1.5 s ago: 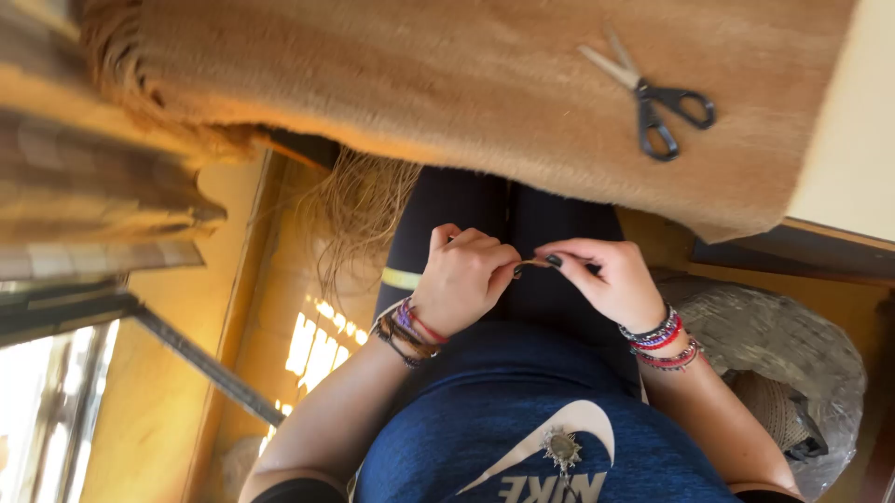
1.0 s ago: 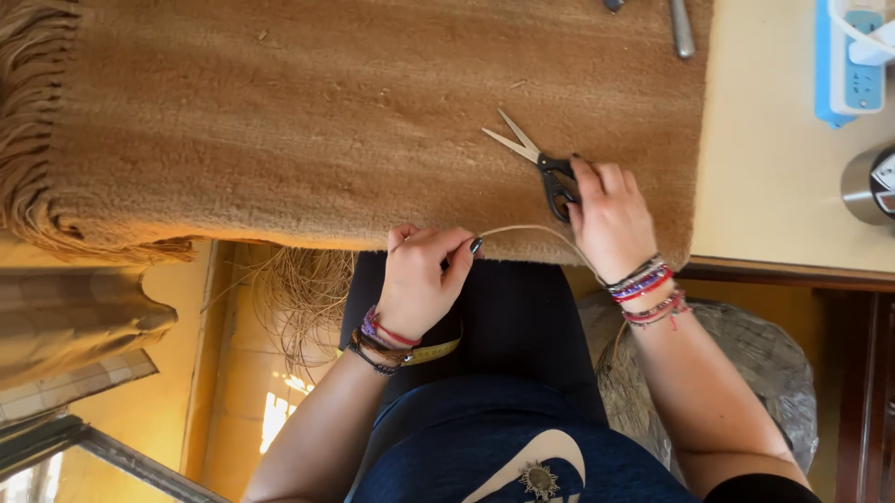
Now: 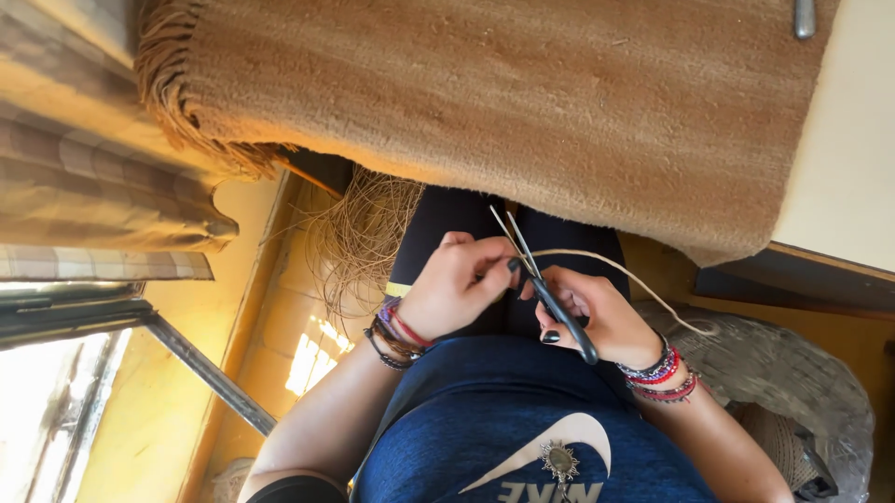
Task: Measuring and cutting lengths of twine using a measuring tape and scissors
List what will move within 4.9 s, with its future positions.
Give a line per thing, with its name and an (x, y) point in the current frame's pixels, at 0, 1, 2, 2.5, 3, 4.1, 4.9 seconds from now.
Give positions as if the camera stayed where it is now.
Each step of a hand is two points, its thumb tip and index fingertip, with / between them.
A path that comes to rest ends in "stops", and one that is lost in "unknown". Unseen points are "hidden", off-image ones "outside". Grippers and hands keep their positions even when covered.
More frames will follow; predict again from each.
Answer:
black-handled scissors: (540, 285) (558, 247) (608, 159) stops
strands of tan twine: (552, 251) (533, 217) (547, 271) (543, 283) (554, 285) (563, 262) (565, 272)
left hand: (508, 268)/(512, 277) (507, 233)/(510, 258) (564, 240)/(566, 232) (551, 240)/(557, 231) (556, 244)/(557, 247) (448, 248)/(452, 248) (457, 264)/(470, 254)
right hand: (536, 340)/(527, 298) (558, 293)/(557, 253) (592, 255)/(569, 250) (566, 278)/(545, 281) (558, 272)/(538, 289) (696, 292)/(682, 305) (690, 293)/(679, 308)

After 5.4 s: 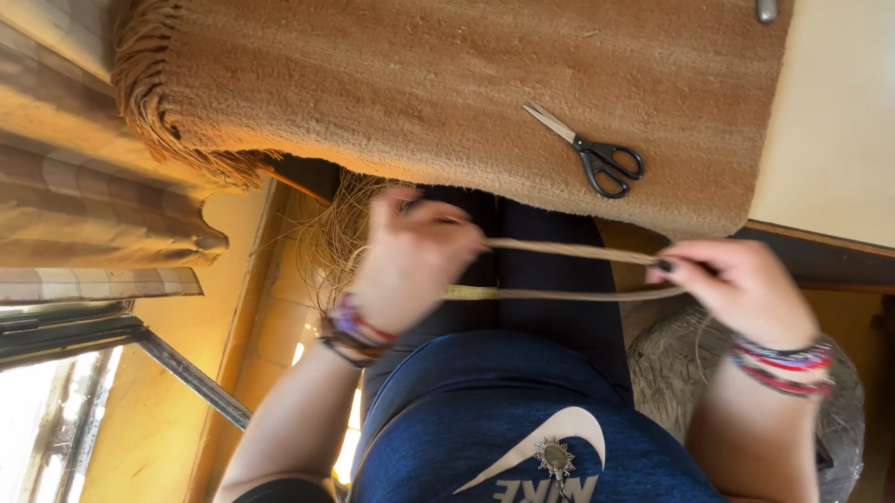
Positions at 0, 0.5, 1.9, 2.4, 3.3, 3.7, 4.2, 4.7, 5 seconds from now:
strands of tan twine: (566, 250) (566, 282) (566, 266) (566, 279) (490, 249) (471, 248) (459, 246) (426, 225) (478, 263)
left hand: (469, 243)/(478, 247) (542, 283)/(537, 287) (522, 268)/(526, 273) (569, 281)/(545, 279) (443, 247)/(429, 263) (420, 254)/(403, 272) (383, 251)/(363, 272) (351, 258)/(337, 273) (432, 284)/(415, 297)
right hand: (665, 266)/(650, 274) (590, 285)/(579, 298) (618, 275)/(608, 280) (579, 272)/(570, 275) (549, 255)/(545, 228) (519, 266)/(518, 232) (540, 244)/(525, 240) (556, 238)/(567, 185) (533, 267)/(525, 235)

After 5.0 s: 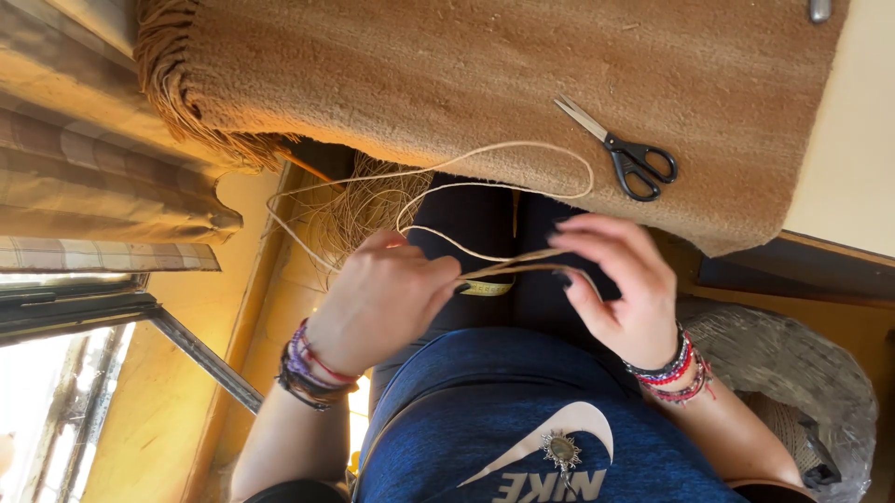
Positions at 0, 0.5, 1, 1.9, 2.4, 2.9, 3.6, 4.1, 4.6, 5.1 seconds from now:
strands of tan twine: (501, 265) (490, 243) (549, 261) (560, 283) (562, 237) (580, 255) (583, 249) (588, 283) (598, 272) (575, 232)
left hand: (453, 285)/(434, 296) (434, 260)/(414, 273) (496, 262)/(481, 279) (511, 286)/(502, 219) (410, 218)/(414, 221) (474, 268)/(510, 253) (466, 246)/(484, 248) (589, 283)/(571, 287) (571, 300)/(580, 240) (448, 232)/(447, 230)
right hand: (559, 274)/(553, 240) (589, 231)/(578, 223) (603, 273)/(587, 220) (633, 285)/(620, 279) (715, 273)/(698, 275) (662, 268)/(639, 269) (693, 269)/(672, 267) (607, 282)/(597, 280) (635, 277)/(624, 271) (717, 271)/(704, 263)

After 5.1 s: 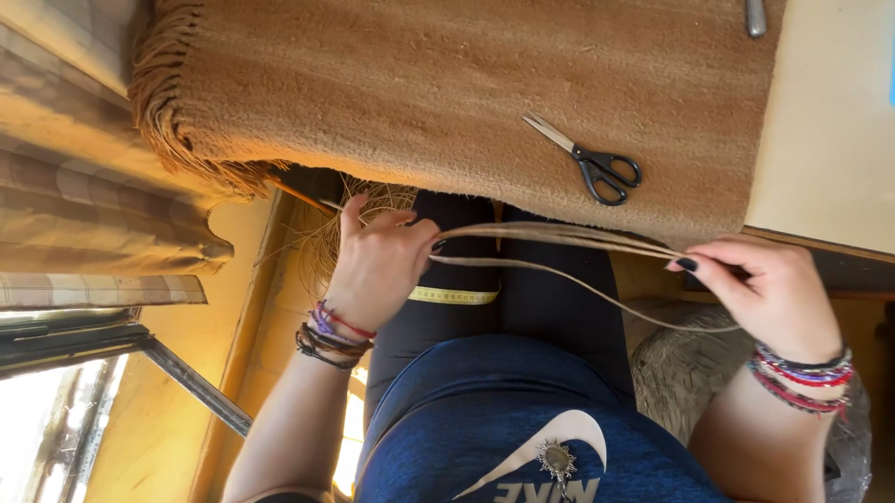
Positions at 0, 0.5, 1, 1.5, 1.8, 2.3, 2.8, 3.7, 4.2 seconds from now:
black-handled scissors: (582, 156) (582, 156) (582, 156) (582, 156) (582, 156) (582, 156) (582, 156) (534, 260) (539, 251)
strands of tan twine: (552, 235) (579, 241) (571, 279) (555, 268) (564, 247) (562, 276) (558, 262) (457, 184) (517, 233)
left hand: (433, 241)/(431, 240) (470, 263)/(479, 262) (576, 288)/(551, 284) (560, 303)/(565, 218) (481, 255)/(506, 233) (555, 286)/(553, 273) (560, 272)/(552, 254) (440, 197)/(456, 214) (504, 244)/(507, 266)
right hand: (689, 264)/(676, 258) (693, 255)/(677, 253) (586, 273)/(583, 273) (579, 272)/(569, 268) (638, 263)/(629, 264) (569, 270)/(566, 274) (568, 254)/(569, 260) (539, 313)/(526, 277) (538, 297)/(524, 274)

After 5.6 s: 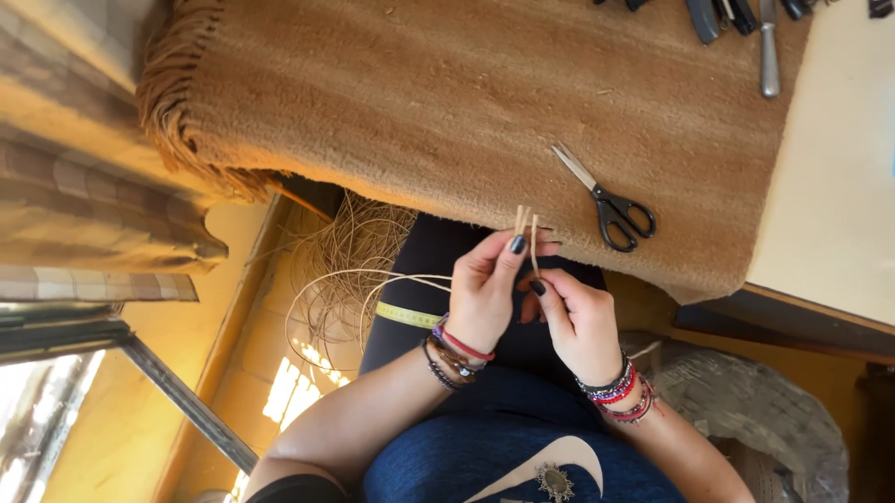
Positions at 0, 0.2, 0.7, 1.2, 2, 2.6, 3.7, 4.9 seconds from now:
strands of tan twine: (529, 245) (533, 251) (542, 255) (515, 269) (545, 283) (563, 300) (550, 278) (564, 289)
left hand: (524, 240)/(546, 232) (535, 245)/(556, 242) (541, 237)/(561, 252) (407, 208)/(350, 166) (416, 265)/(401, 269) (498, 303)/(497, 296) (422, 263)/(415, 265) (470, 287)/(462, 290)
right hand: (539, 280)/(520, 286) (539, 279)/(526, 284) (554, 271)/(538, 290) (596, 289)/(595, 319) (680, 319)/(677, 333) (632, 322)/(635, 340) (684, 330)/(685, 348) (657, 316)/(648, 315)

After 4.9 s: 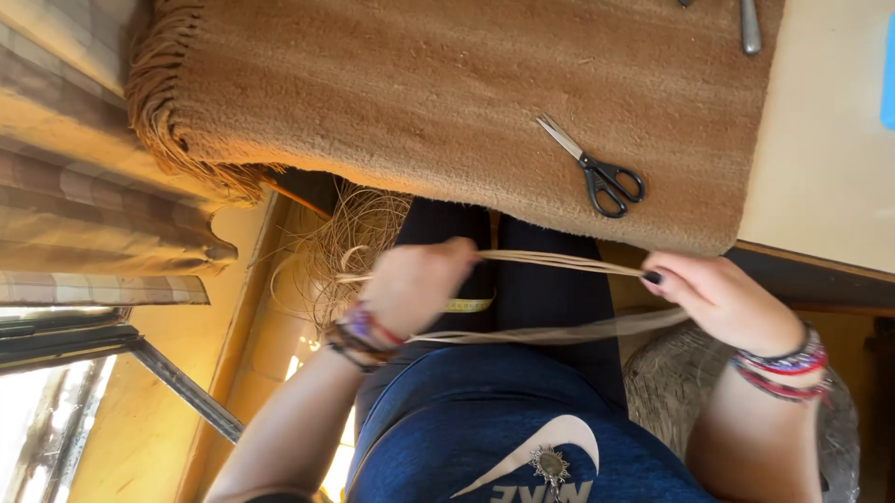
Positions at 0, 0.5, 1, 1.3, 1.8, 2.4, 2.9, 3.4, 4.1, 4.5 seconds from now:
strands of tan twine: (559, 260) (567, 280) (550, 256) (579, 280) (561, 283) (555, 261) (571, 258) (570, 268) (579, 274) (564, 259)
left hand: (465, 265)/(458, 268) (573, 290)/(553, 273) (437, 258)/(427, 253) (559, 290)/(541, 290) (567, 317)/(565, 243) (477, 273)/(475, 269) (444, 251)/(430, 254) (525, 269)/(521, 269) (540, 281)/(529, 282) (490, 276)/(490, 249)
right hand: (654, 281)/(645, 281) (572, 281)/(584, 283) (675, 277)/(661, 269) (608, 287)/(602, 287) (587, 285)/(590, 288) (663, 283)/(646, 266) (713, 284)/(707, 301) (633, 294)/(617, 282) (626, 286)/(619, 282) (645, 280)/(636, 269)

